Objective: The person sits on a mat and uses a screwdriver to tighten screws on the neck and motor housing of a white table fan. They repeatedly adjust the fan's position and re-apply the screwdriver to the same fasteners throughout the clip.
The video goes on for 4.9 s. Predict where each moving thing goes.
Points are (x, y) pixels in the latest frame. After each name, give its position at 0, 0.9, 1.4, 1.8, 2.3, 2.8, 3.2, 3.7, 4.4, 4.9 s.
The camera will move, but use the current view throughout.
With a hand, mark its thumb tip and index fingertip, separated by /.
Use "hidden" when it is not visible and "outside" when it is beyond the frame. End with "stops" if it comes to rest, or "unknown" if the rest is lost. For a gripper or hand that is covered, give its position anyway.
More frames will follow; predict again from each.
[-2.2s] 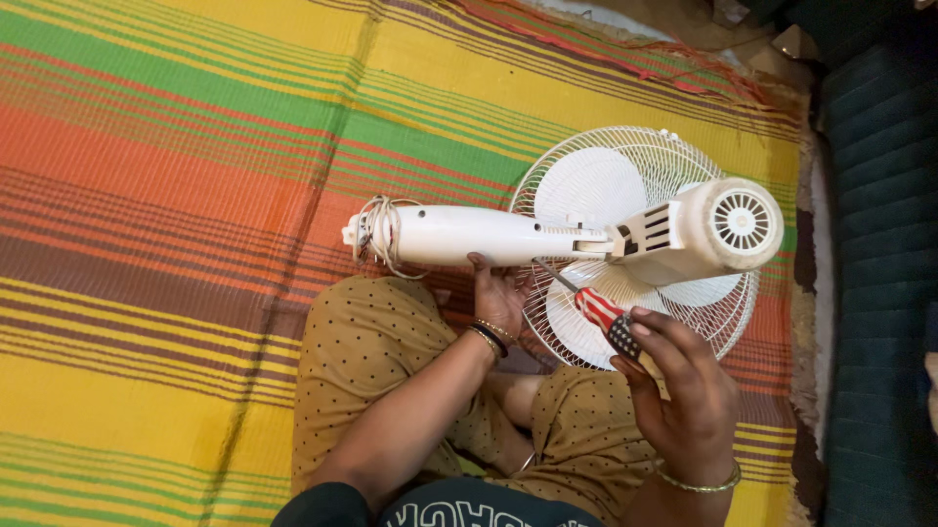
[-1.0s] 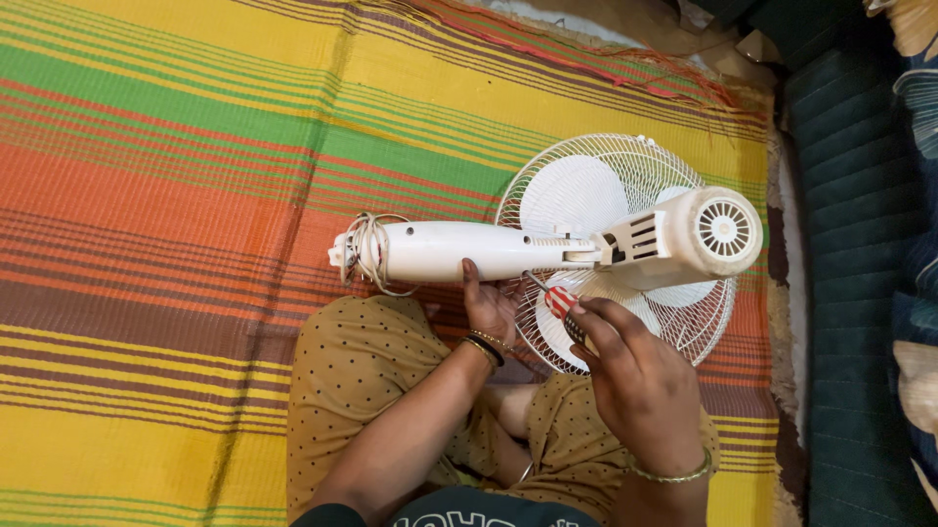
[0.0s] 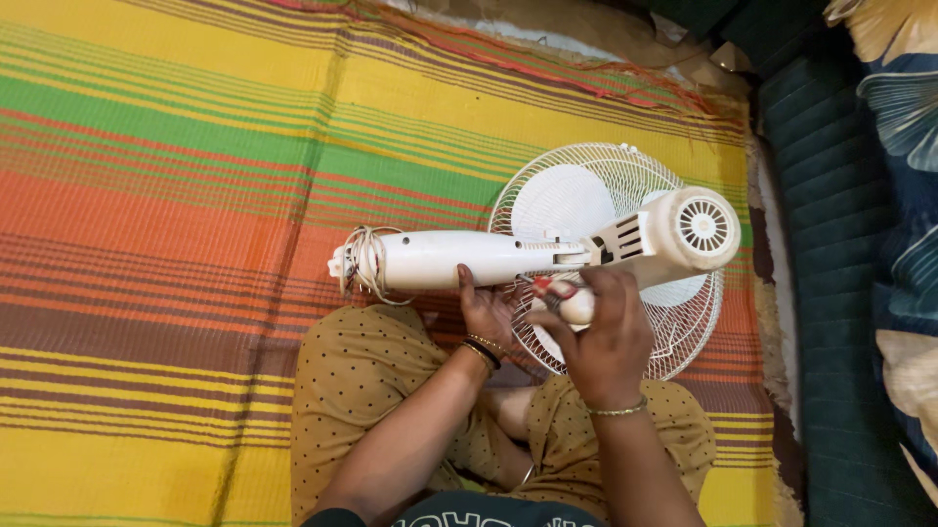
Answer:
screwdriver with stars-and-stripes handle: (561, 294) (535, 313) (543, 328) (529, 340) (540, 341) (535, 330) (534, 327) (529, 331) stops
detachable metal screwdriver shaft: (528, 278) hidden hidden (528, 306) (533, 305) (528, 304) stops
right hand: (526, 314)/(587, 267) (521, 351)/(527, 315) (532, 357)/(542, 319) (496, 359)/(531, 337) (517, 337)/(549, 337) (540, 387)/(515, 349) (510, 363)/(548, 333) (514, 375)/(540, 333) (499, 374)/(522, 341) (506, 375)/(513, 355)

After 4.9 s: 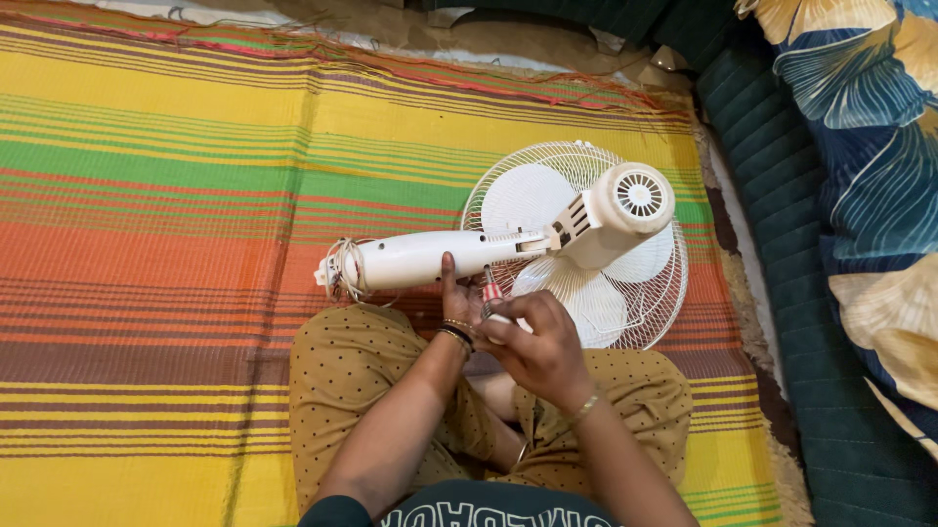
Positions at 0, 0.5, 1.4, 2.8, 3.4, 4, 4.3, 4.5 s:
screwdriver with stars-and-stripes handle: (492, 300) (500, 300) (513, 330) (510, 300) (536, 304) (580, 260) (570, 258) (570, 259)
left hand: (442, 258)/(475, 256) (453, 258)/(479, 262) (468, 261)/(510, 266) (472, 255)/(478, 255) (469, 252)/(475, 253) (476, 270)/(490, 273) (507, 287)/(483, 271) (492, 272)/(487, 263)
right hand: (480, 345)/(481, 323) (507, 350)/(487, 333) (517, 371)/(490, 344) (540, 358)/(518, 322) (526, 327)/(542, 286) (575, 259)/(591, 242) (564, 255)/(578, 241) (562, 255)/(577, 240)

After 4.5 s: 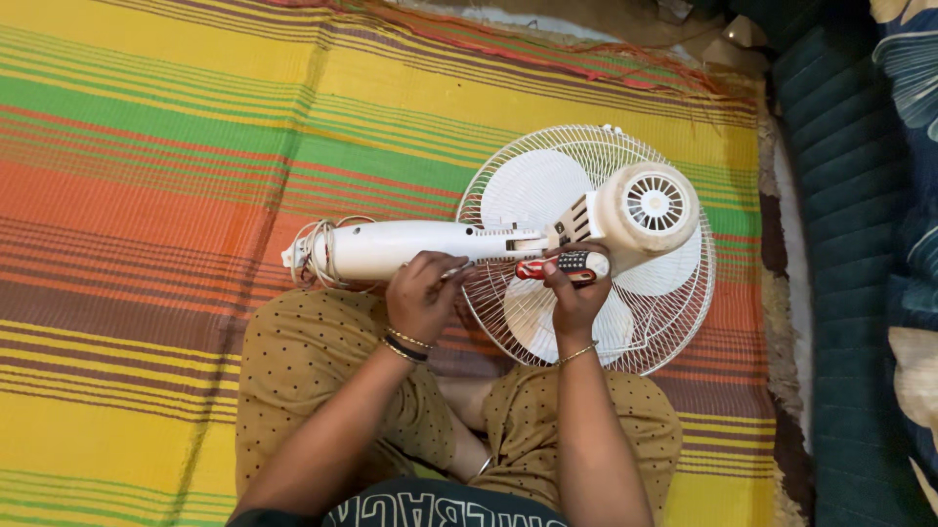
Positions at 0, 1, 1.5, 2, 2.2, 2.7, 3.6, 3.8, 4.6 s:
screwdriver with stars-and-stripes handle: (558, 268) (589, 295) (561, 290) (544, 283) (538, 285) (539, 282) (532, 270) (534, 269) (529, 263)
detachable metal screwdriver shaft: (456, 271) (505, 312) (497, 300) (483, 294) (476, 292) (484, 286) (452, 240) stops
left hand: (463, 274)/(458, 263) (490, 317)/(480, 324) (488, 307)/(479, 311) (474, 300)/(463, 302) (464, 297)/(447, 297) (482, 291)/(470, 286) (402, 225)/(402, 222) stops
right hand: (549, 263)/(571, 247) (605, 300)/(612, 262) (569, 300)/(588, 267) (544, 298)/(564, 263) (541, 303)/(559, 266) (557, 286)/(569, 259) (547, 294)/(558, 256) (544, 289)/(556, 251) (561, 259)/(541, 270)

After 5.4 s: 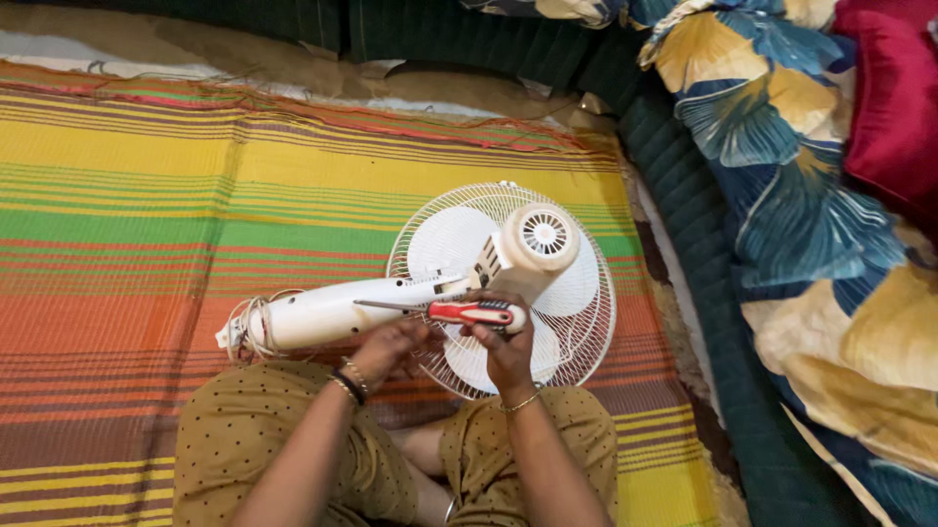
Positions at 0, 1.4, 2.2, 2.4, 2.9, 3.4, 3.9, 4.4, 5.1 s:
white table fan: (459, 288) (478, 281) (474, 279) (472, 278) (472, 281) stops
screwdriver with stars-and-stripes handle: (460, 312) (442, 336) (426, 336) (415, 314) (381, 315) (391, 351) (398, 367) (378, 368) (399, 387)
detachable metal screwdriver shaft: (390, 305) (397, 323) (386, 312) (377, 308) (373, 315) (369, 322) (379, 329) (363, 333) (388, 343)
left hand: (423, 331)/(435, 334) (374, 317)/(396, 308) (356, 318)/(396, 303) (354, 316)/(395, 301) (360, 314)/(391, 300) (356, 310)/(388, 299) (360, 305)/(372, 323) (360, 299)/(382, 289) (365, 304)/(386, 293)
right hand: (477, 326)/(487, 296) (431, 345)/(447, 316) (418, 345)/(436, 316) (402, 320)/(431, 279) (387, 334)/(374, 295) (403, 389)/(395, 338) (399, 410)/(418, 383) (396, 433)/(356, 396) (379, 448)/(410, 392)

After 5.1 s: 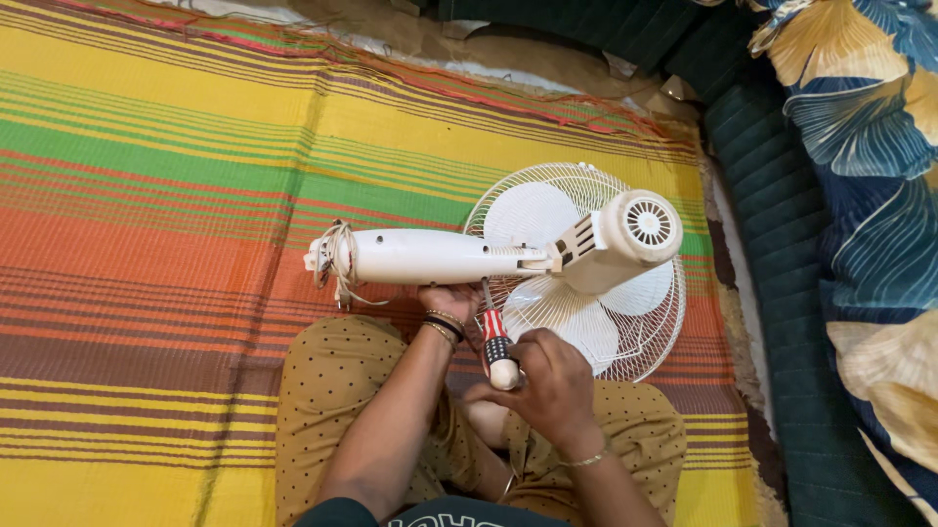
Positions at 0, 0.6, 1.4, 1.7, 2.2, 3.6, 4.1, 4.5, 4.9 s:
white table fan: (535, 262) (534, 262) (530, 258) (530, 259) (533, 257) (538, 255) (538, 260) (545, 282) (545, 282)
screwdriver with stars-and-stripes handle: (494, 337) (497, 336) (491, 333) (484, 334) (494, 327) (504, 331) (509, 353) (637, 393) (690, 435)
detachable metal screwdriver shaft: (487, 294) (485, 293) (481, 293) (478, 292) (483, 292) (490, 286) (489, 303) (544, 333) (581, 360)
left hand: (430, 269)/(452, 261) (433, 268)/(455, 260) (430, 263)/(453, 256) (431, 264)/(455, 257) (434, 264)/(456, 257) (430, 264)/(453, 254) (437, 269)/(460, 269) (539, 385)/(533, 372) (523, 381)/(529, 370)
right hand: (471, 391)/(505, 342) (473, 379)/(518, 354) (501, 398)/(487, 376) (484, 383)/(487, 371) (507, 395)/(479, 357) (492, 364)/(523, 343) (494, 372)/(519, 338) (665, 415)/(677, 383) (733, 461)/(729, 423)

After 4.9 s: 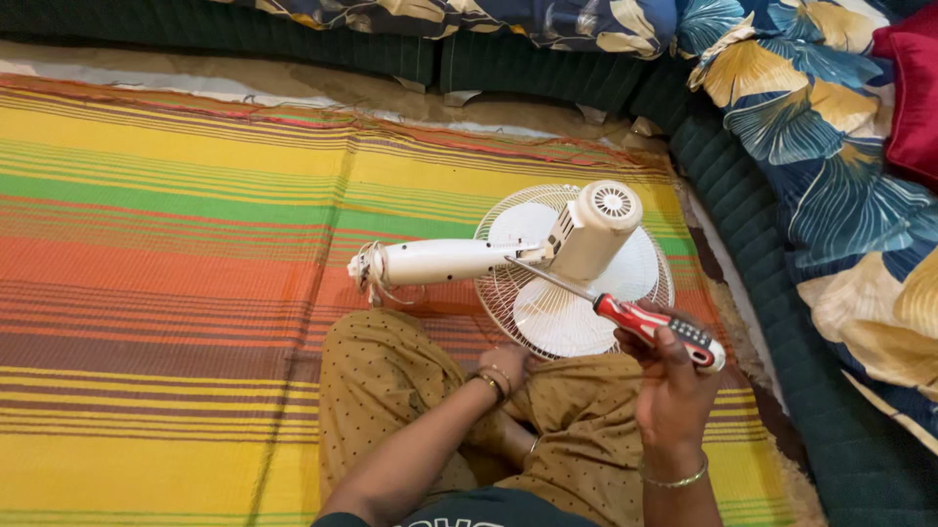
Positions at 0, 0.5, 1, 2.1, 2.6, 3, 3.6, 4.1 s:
white table fan: (535, 255) (535, 255) (535, 255) (535, 255) (535, 255) (508, 229) (507, 220) (511, 229)
screwdriver with stars-and-stripes handle: (636, 321) (623, 310) (602, 249) (565, 245) (554, 255) (532, 269) (527, 264) (504, 234)
detachable metal screwdriver shaft: (551, 278) (523, 266) (529, 212) (510, 237) (504, 239) (489, 241) (488, 232) (479, 218)
left hand: (526, 367)/(530, 358) (492, 346)/(489, 341) (491, 334)/(484, 314) (461, 360)/(441, 340) (423, 288)/(433, 287) (412, 275)/(428, 265) (412, 259)/(428, 256) (419, 267)/(433, 262)
right hand: (666, 329)/(663, 309) (662, 328)/(663, 297) (606, 254)/(634, 234) (571, 239)/(588, 229) (556, 255)/(577, 245) (531, 275)/(553, 261) (525, 275)/(551, 260) (484, 245)/(505, 221)

